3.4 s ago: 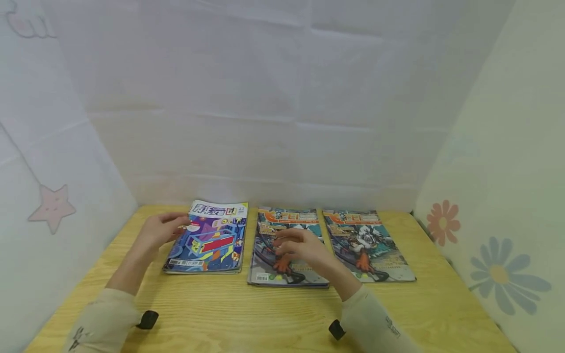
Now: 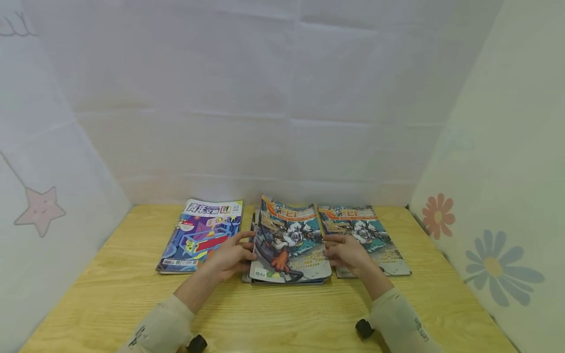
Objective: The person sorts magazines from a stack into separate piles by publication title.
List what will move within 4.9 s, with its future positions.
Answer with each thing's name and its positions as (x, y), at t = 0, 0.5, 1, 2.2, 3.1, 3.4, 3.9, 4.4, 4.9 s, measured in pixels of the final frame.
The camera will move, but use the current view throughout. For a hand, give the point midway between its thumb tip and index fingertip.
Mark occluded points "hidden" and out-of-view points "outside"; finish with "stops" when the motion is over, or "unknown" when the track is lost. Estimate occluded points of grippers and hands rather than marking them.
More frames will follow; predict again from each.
comic magazine with orange title: (290, 240) (297, 233) (317, 224) (360, 234) (360, 240) stops
left hand: (249, 244) (254, 241) (274, 236) (322, 243) (325, 246) (327, 245) (325, 240) (327, 241) (312, 237)
right hand: (318, 243) (325, 234) (347, 227) (388, 233) (391, 238) (389, 238) (387, 242) (383, 233) (368, 223)

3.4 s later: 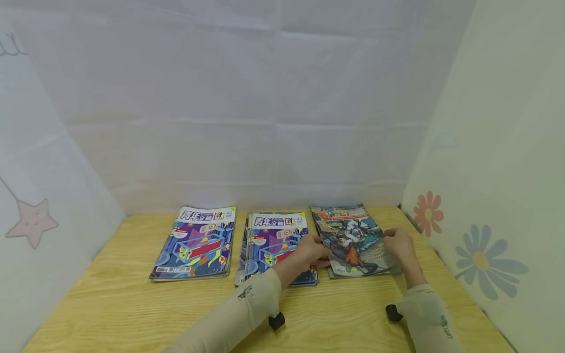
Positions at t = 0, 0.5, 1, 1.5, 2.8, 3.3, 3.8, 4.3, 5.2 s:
purple illustrated magazine: (281, 247) (281, 247) (281, 247) (281, 247) (279, 243) (276, 243) (276, 240) (278, 241) (268, 233)
left hand: (319, 245) (317, 241) (318, 242) (303, 239) (250, 239) (244, 239) (245, 237) (251, 238) (242, 228)
right hand: (380, 237) (378, 240) (373, 232) (358, 222) (304, 243) (302, 244) (302, 238) (304, 241) (299, 235)

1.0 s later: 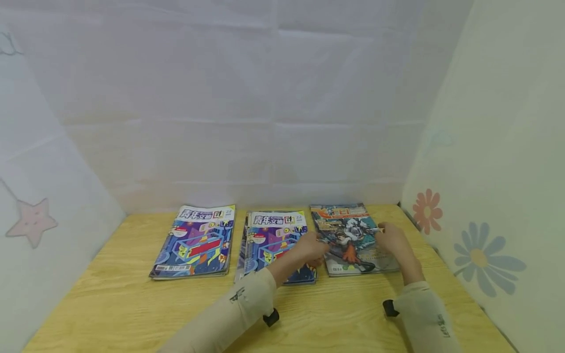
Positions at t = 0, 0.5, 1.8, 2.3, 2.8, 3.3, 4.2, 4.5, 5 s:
purple illustrated magazine: (280, 245) (280, 245) (278, 242) (276, 242) (277, 240) (279, 240) (272, 232) (262, 227) (238, 223)
left hand: (317, 240) (302, 237) (249, 238) (244, 238) (245, 236) (250, 236) (242, 227) (230, 222) (204, 218)
right hand: (372, 230) (357, 221) (303, 241) (301, 242) (302, 236) (303, 239) (298, 233) (288, 229) (266, 227)

